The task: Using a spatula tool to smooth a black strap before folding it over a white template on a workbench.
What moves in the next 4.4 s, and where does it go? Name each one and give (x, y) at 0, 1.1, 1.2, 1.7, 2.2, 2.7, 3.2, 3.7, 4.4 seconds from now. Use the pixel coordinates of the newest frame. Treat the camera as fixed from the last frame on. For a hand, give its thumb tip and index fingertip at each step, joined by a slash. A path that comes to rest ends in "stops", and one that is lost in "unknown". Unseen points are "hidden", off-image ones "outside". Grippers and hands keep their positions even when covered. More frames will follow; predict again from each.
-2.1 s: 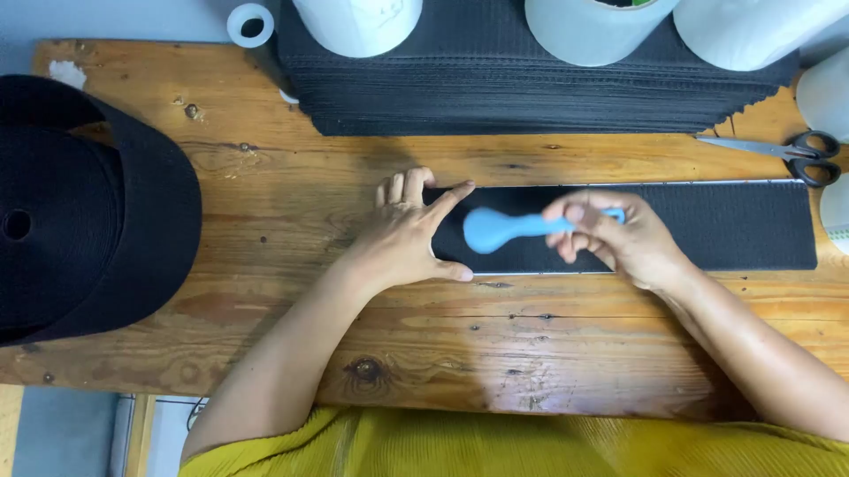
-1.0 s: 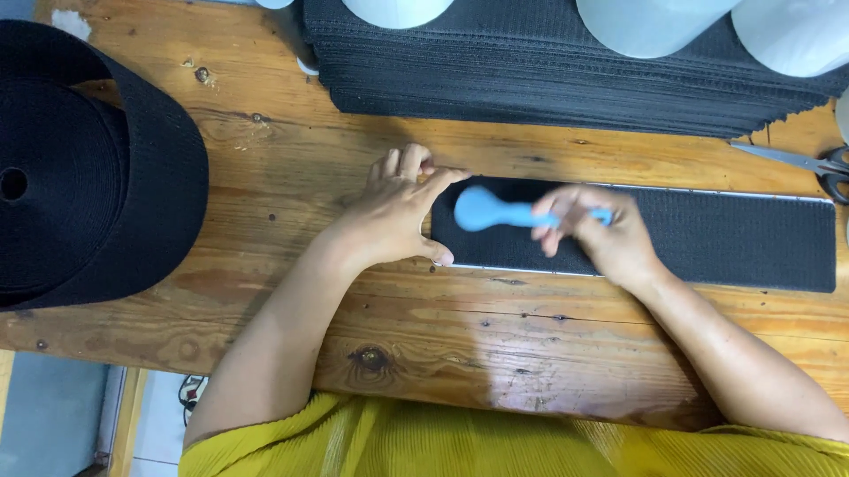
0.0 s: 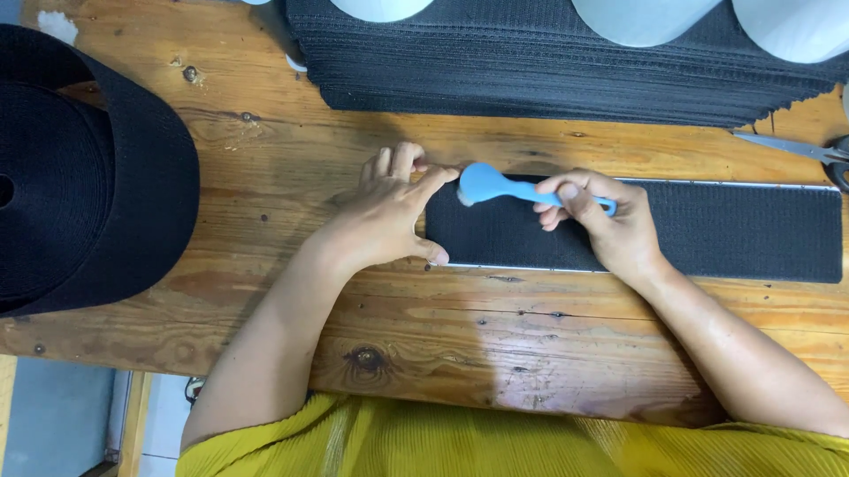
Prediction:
light blue long-handled brush: (523, 191) (498, 207) (497, 203) (491, 209) (485, 242) (520, 206) (515, 240) (523, 196) (505, 185)
left hand: (447, 268)/(449, 181) (433, 276)/(450, 180) (435, 275)/(450, 180) (433, 280)/(453, 178) (433, 280)/(452, 178) (418, 272)/(436, 173) (452, 277)/(473, 169) (454, 277)/(471, 170) (457, 282)/(473, 132)
right hand: (561, 192)/(541, 189) (532, 207)/(516, 196) (530, 204)/(510, 188) (513, 226)/(506, 200) (508, 255)/(498, 227) (548, 210)/(536, 192) (538, 241)/(525, 222) (550, 208)/(540, 184) (526, 208)/(524, 180)

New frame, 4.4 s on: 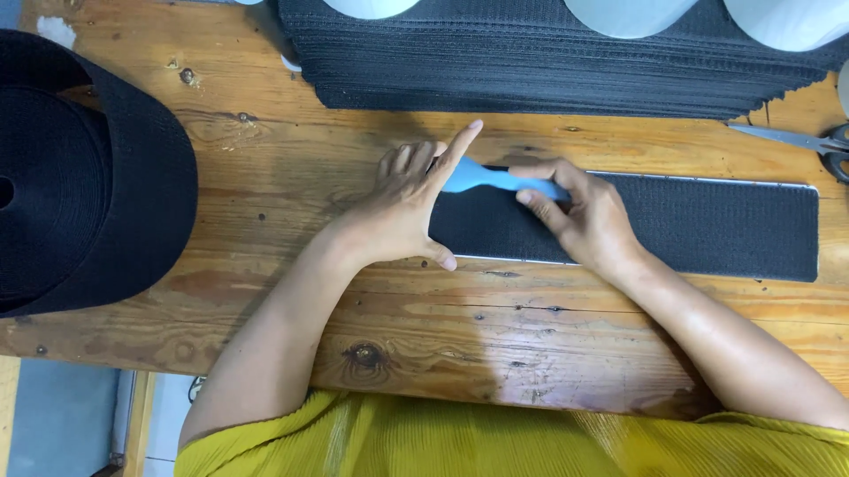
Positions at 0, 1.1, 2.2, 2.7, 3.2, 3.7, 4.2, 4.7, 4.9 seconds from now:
light blue long-handled brush: (501, 179) (481, 223) (555, 172) (550, 203) (574, 170) (580, 186) (570, 199) (556, 207) (570, 167)
left hand: (455, 277)/(468, 127) (453, 274)/(467, 128) (457, 272)/(467, 167) stops
right hand: (523, 202)/(520, 174) (498, 234)/(489, 212) (600, 183)/(584, 155) (576, 164)/(559, 180) (617, 136)/(593, 146) (613, 147)/(595, 159) (597, 163)/(583, 177) (580, 172)/(562, 185) (610, 139)/(589, 146)

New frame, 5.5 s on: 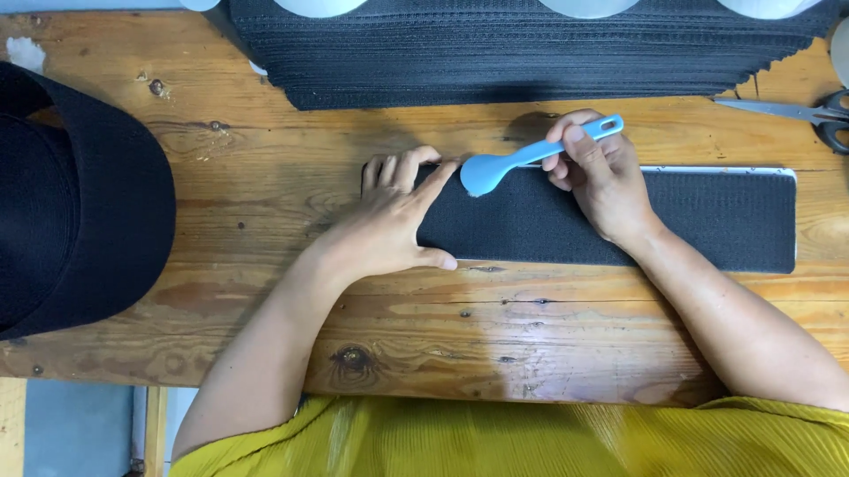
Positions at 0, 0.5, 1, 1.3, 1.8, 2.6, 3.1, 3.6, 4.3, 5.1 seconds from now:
light blue long-handled brush: (529, 154) (568, 129) (566, 162) (570, 154) (554, 141) (535, 209) (544, 193) (549, 176) (536, 173) (564, 143)
black strap on white template: (582, 215) (559, 216) (552, 216) (551, 218) (549, 214) (515, 216) (493, 218) (473, 203) (451, 199) (432, 199)
left hand: (455, 270)/(454, 163) (431, 267)/(442, 164) (422, 263)/(434, 160) (421, 262)/(435, 161) (420, 261)/(430, 163) (435, 267)/(435, 163) (413, 261)/(425, 160) (397, 251)/(403, 152) (448, 253)/(450, 154) (426, 255)/(433, 159)
right hand: (570, 127)/(547, 138) (613, 102)/(600, 114) (599, 127)/(594, 137) (603, 118)/(596, 130) (597, 110)/(580, 126) (553, 167)/(541, 183) (570, 159)/(559, 176) (578, 144)/(567, 160) (569, 139)/(556, 154) (602, 107)/(590, 122)

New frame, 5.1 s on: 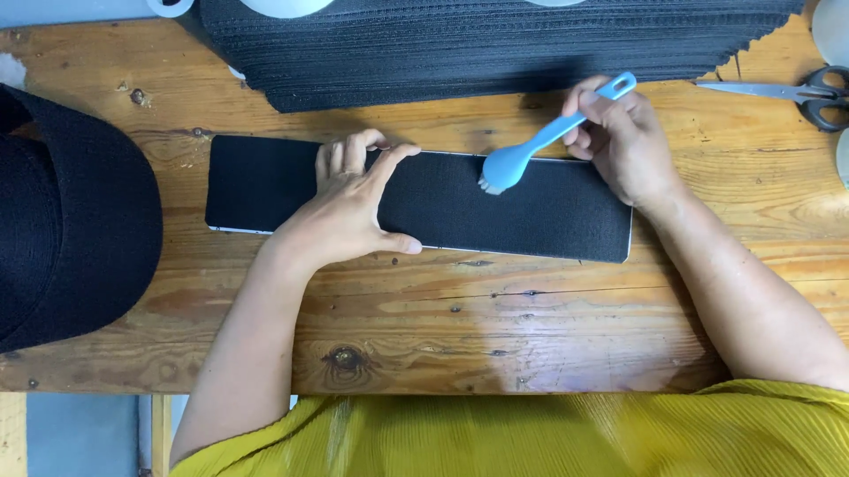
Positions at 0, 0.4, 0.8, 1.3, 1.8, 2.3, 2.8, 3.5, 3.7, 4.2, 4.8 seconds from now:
light blue long-handled brush: (547, 135) (546, 137) (541, 138) (533, 137) (543, 122) (545, 150) (557, 184) (601, 124) (589, 187) (558, 163) (576, 140)
black strap on white template: (418, 197) (406, 198) (402, 199) (401, 201) (364, 198) (363, 197) (375, 197) stops
left hand: (415, 254)/(417, 157) (407, 253)/(404, 156) (403, 253)/(400, 158) (438, 257)/(437, 159) (408, 254)/(408, 158) (406, 254)/(410, 156) (406, 254)/(410, 156) (406, 253)/(408, 155) (406, 253)/(411, 156) (406, 251)/(409, 156) (407, 247)/(409, 152)
right hand: (582, 97)/(571, 113) (577, 100)/(568, 116) (573, 107)/(562, 120) (570, 101)/(559, 118) (584, 86)/(571, 103) (578, 111)/(570, 125) (568, 146)/(562, 158) (629, 81)/(619, 99) (592, 148)/(593, 163) (576, 125)/(566, 143) (614, 98)/(605, 119)

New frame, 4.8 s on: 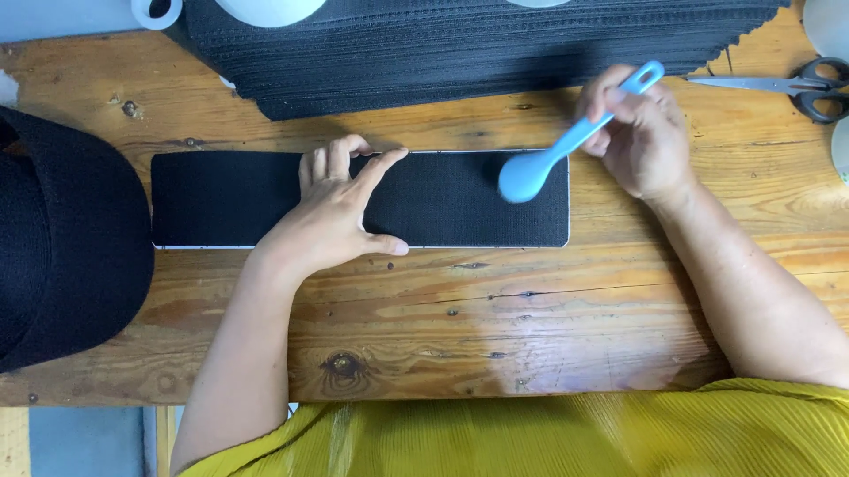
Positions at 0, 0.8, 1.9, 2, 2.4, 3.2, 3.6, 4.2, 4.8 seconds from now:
light blue long-handled brush: (569, 140) (536, 115) (484, 204) (488, 181) (488, 202) (534, 195) (567, 169) (563, 157) (597, 120)
left hand: (403, 251)/(403, 156) (408, 254)/(409, 156) (417, 262)/(412, 161) (416, 262)/(412, 162) (416, 263)/(411, 160) (413, 260)/(417, 160) (414, 260)/(416, 160) (420, 264)/(414, 160) (413, 260)/(415, 160)
right hand: (606, 97)/(597, 119) (578, 101)/(562, 107) (519, 182)/(501, 187) (525, 163)/(508, 164) (522, 180)/(505, 185) (556, 160)/(545, 177) (586, 133)/(583, 148) (583, 117)/(569, 140) (639, 76)/(630, 100)

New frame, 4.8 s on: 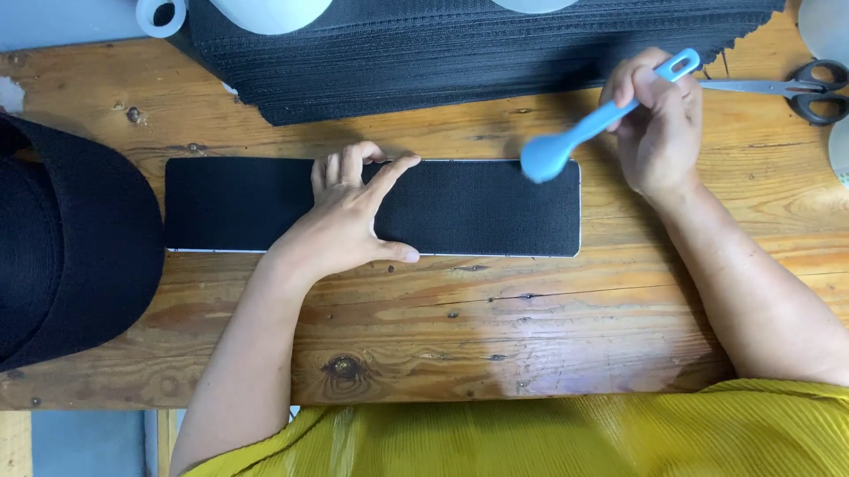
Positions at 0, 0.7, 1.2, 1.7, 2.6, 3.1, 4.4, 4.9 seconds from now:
light blue long-handled brush: (596, 122) (600, 149) (558, 153) (514, 159) (524, 143) (521, 143) (515, 164) (519, 154)
black strap on white template: (371, 207) (371, 207) (371, 207) (389, 213) (403, 219) (411, 218) (451, 213) (455, 207)
left hand: (414, 262)/(416, 163) (414, 261)/(415, 162) (418, 265)/(415, 162) (433, 273)/(429, 169) (453, 278)/(446, 170) (457, 276)/(445, 164) (461, 267)/(446, 163) (313, 241)/(230, 139)
right hand: (636, 78)/(628, 102) (609, 106)/(604, 129) (584, 105)/(569, 127) (549, 134)/(536, 142) (569, 130)/(548, 139) (563, 113)/(542, 126) (553, 130)/(534, 144) (556, 118)/(542, 133)

